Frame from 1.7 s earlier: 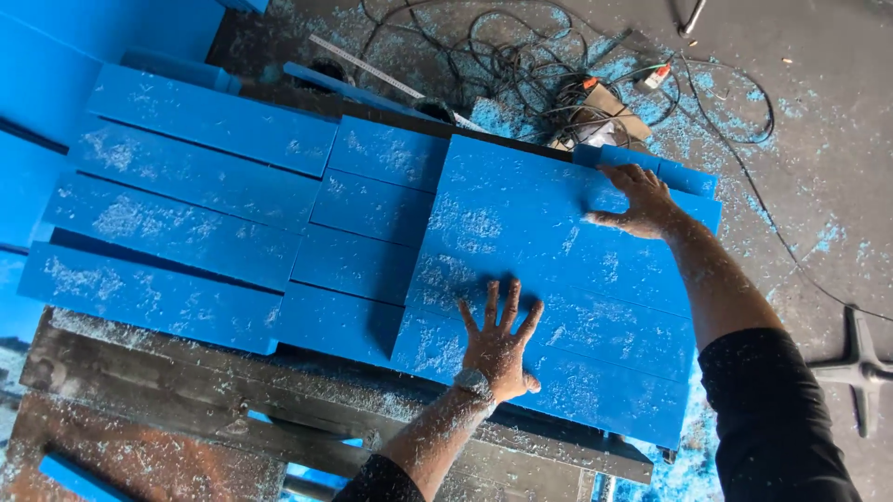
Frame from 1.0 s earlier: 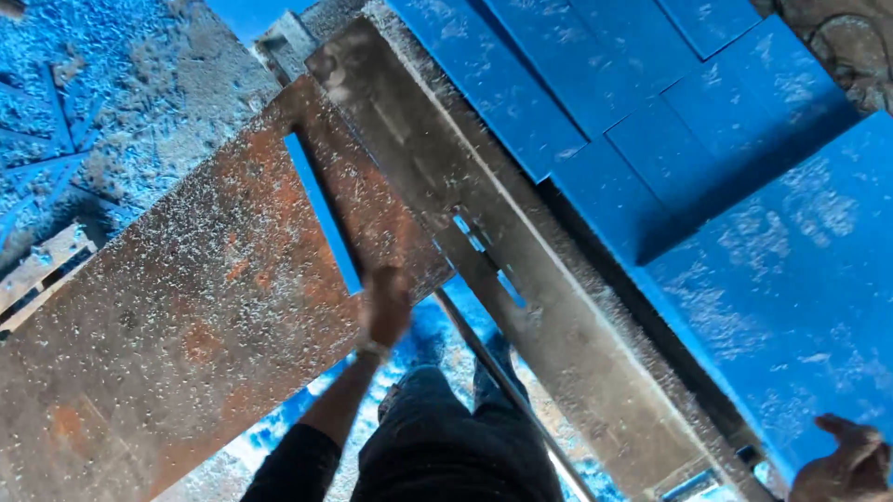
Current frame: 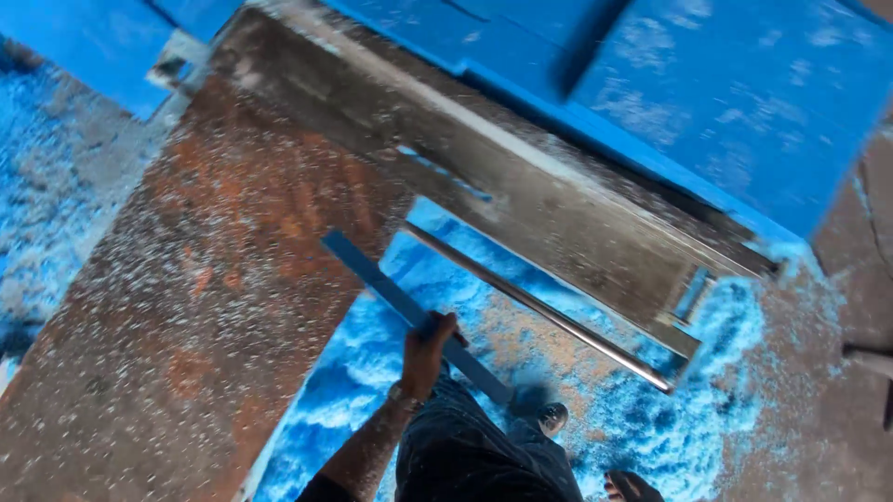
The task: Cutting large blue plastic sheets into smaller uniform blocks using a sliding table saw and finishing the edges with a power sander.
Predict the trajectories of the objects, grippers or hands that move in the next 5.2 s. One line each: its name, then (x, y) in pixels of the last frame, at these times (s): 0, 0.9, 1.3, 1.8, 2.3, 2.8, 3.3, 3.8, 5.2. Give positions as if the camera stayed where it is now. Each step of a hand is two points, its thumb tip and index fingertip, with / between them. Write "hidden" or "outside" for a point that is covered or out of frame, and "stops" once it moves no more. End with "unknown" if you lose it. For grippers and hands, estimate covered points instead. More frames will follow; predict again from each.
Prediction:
narrow blue plastic strip: (416, 318) (755, 127) (767, 74) (755, 118) stops
green cordless power tool: hidden (757, 113) (757, 113) (757, 113) (757, 113) (757, 113) (785, 136) (883, 309) (632, 372)
left hand: (451, 320)/(456, 332) (742, 170)/(730, 133) (772, 104)/(771, 76) (850, 50)/(841, 14) (862, 59)/(834, 33) (853, 57)/(829, 30) (867, 41)/(846, 16) (772, 359)/(744, 336) (617, 426)/(576, 414)
right hand: (616, 471)/(609, 477) (777, 435)/(764, 445) (866, 296)/(854, 306) (775, 92)/(758, 107) (689, 80)/(677, 89) (736, 116)/(715, 93) (801, 156)/(786, 135) outside/(884, 257) (638, 344)/(633, 339)

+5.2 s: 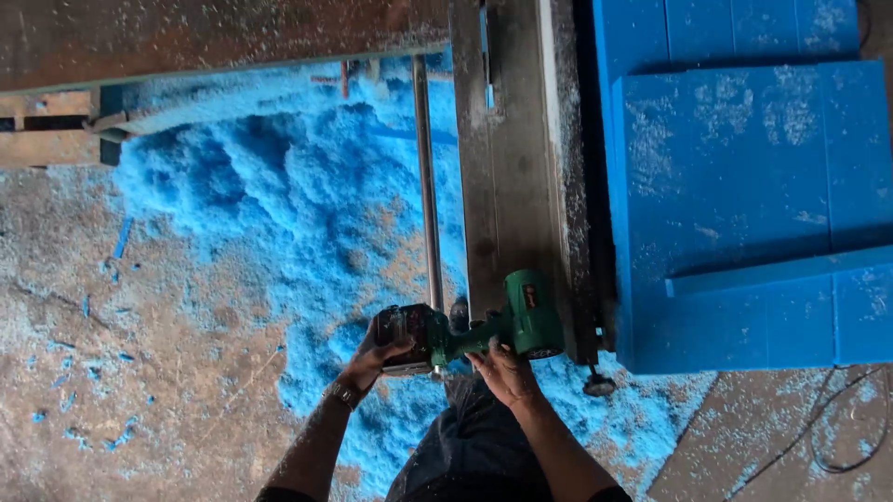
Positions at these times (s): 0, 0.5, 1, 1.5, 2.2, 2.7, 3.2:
green cordless power tool: (472, 336) (464, 326) (422, 335) (451, 268) (342, 157) (367, 292) (711, 494)
left hand: (417, 342)/(402, 311) (397, 332)/(390, 319) (354, 327)/(359, 342) (387, 254)/(386, 240) (268, 179)/(275, 189) (302, 337)/(310, 320) (604, 423)/(599, 426)
right hand: (496, 346)/(498, 338) (488, 328)/(484, 326) (431, 338)/(428, 341) (477, 275)/(478, 275) (345, 132)/(344, 133) (371, 293)/(367, 273) (707, 494)/(724, 472)

